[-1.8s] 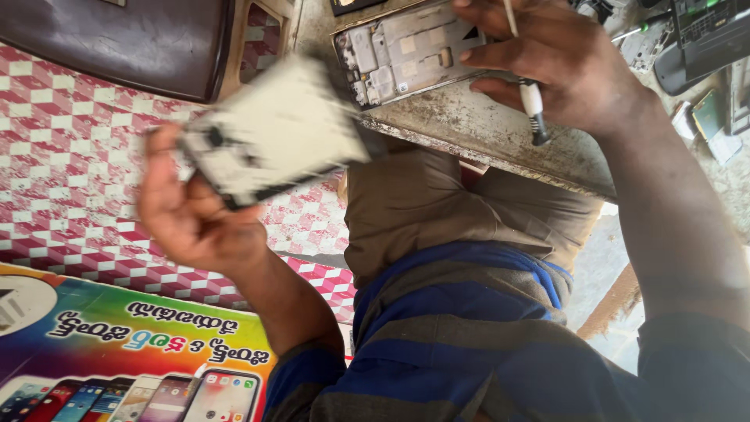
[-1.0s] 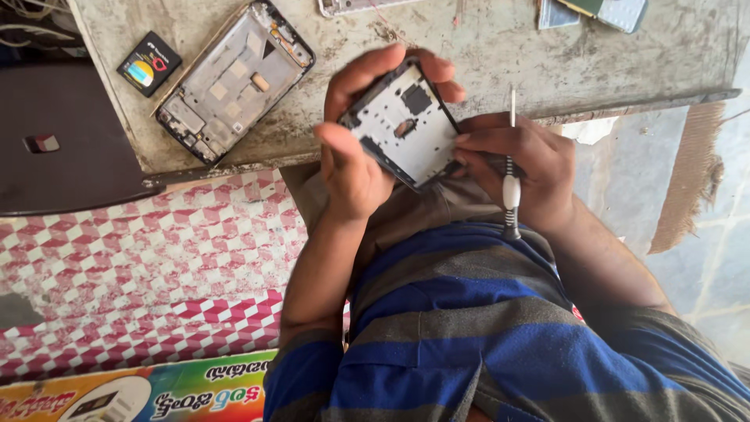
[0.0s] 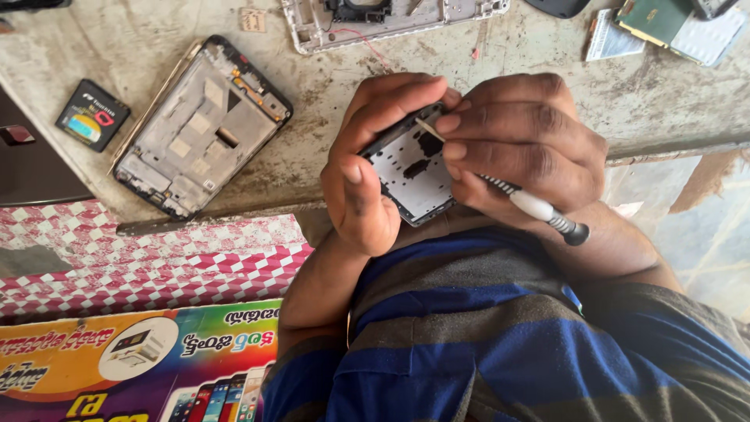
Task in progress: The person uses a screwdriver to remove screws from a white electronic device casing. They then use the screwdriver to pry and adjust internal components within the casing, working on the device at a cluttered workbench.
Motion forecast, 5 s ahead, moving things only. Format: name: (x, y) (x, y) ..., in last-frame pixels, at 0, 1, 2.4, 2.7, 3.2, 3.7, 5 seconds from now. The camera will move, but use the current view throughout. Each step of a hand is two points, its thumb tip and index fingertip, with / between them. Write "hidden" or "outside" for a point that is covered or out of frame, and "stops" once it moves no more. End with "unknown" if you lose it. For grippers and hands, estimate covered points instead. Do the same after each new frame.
white phone casing with black rim: (416, 166) (433, 138) (446, 148) (451, 147) (455, 155) (452, 162) (448, 164)
black and white screwdriver: (506, 188) (529, 167) (538, 175) (549, 171) (559, 177) (557, 183) (546, 189)
left hand: (347, 165)/(432, 92) (386, 133)/(427, 64) (399, 149)/(435, 75) (404, 145)/(441, 72) (407, 153)/(448, 77) (405, 152)/(453, 84) (400, 154)/(445, 78)
right hand: (433, 152)/(453, 148) (449, 138)/(479, 125) (456, 134)/(485, 132) (468, 134)/(497, 126) (472, 145)/(501, 136) (481, 147)/(501, 141) (469, 150)/(491, 147)

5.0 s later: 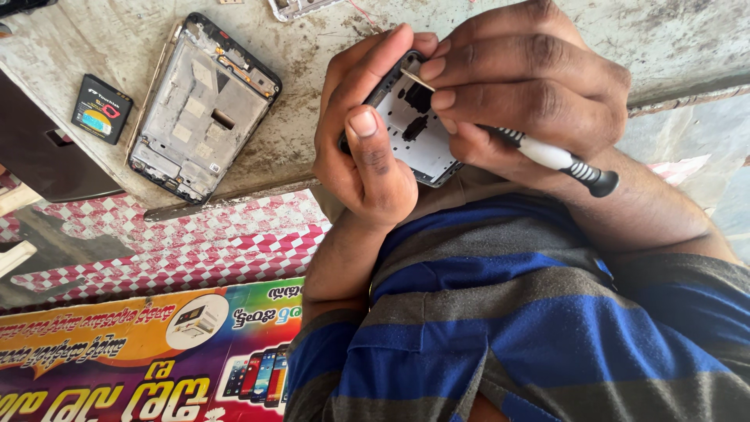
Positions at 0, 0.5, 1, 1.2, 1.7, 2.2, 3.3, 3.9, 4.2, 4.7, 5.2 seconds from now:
black and white screwdriver: (513, 137) (507, 141) (505, 135) (500, 135) (511, 126) (495, 136) (503, 132) (501, 122) stops
left hand: (354, 117)/(401, 37) (353, 118)/(395, 37) (352, 108)/(394, 42) (348, 107)/(392, 39) (351, 107)/(389, 28) (345, 102)/(384, 37) (343, 106)/(385, 41) (339, 102)/(383, 40) (341, 104)/(388, 40) (343, 105)/(387, 43) (338, 100)/(384, 41)
right hand: (432, 107)/(447, 99) (428, 104)/(439, 98) (429, 99)/(433, 98) (423, 98)/(431, 95) (435, 93)/(441, 87) (424, 94)/(433, 96) (424, 90)/(432, 91) stops

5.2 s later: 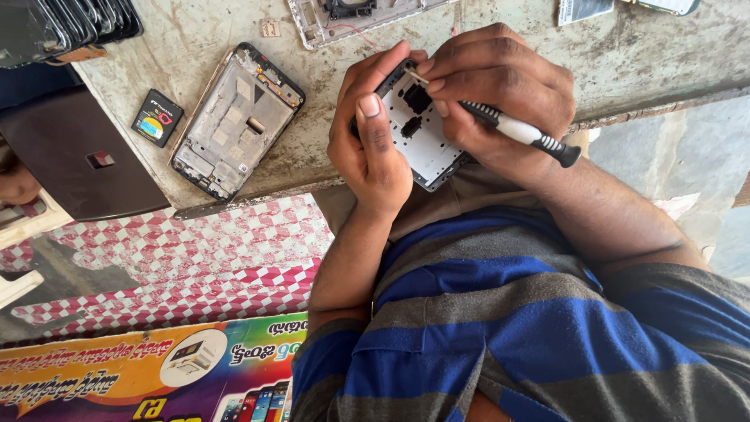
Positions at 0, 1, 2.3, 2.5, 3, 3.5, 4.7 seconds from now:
black and white screwdriver: (495, 117) (492, 119) (493, 122) (487, 123) (491, 123) (485, 129) (489, 133)
right hand: (429, 91)/(437, 87) (426, 95)/(436, 88) (431, 94)/(439, 88) (429, 101)/(436, 94) (431, 98)/(439, 90) (424, 104)/(431, 97) (429, 109)/(436, 99)

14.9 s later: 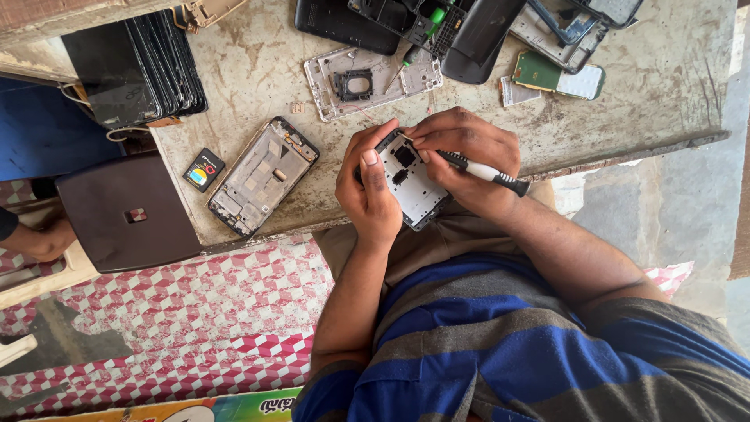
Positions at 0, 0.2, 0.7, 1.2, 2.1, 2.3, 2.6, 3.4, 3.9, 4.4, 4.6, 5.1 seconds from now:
white phone casing with black rim: (402, 177) (402, 177) (401, 177) (401, 177) (399, 177) (399, 177) (400, 177) (399, 171) (403, 167) (402, 164) stops
black and white screwdriver: (464, 164) (463, 163) (465, 163) (466, 159) (463, 160) (464, 160) (466, 160) (459, 158) (470, 153) (469, 152) stops

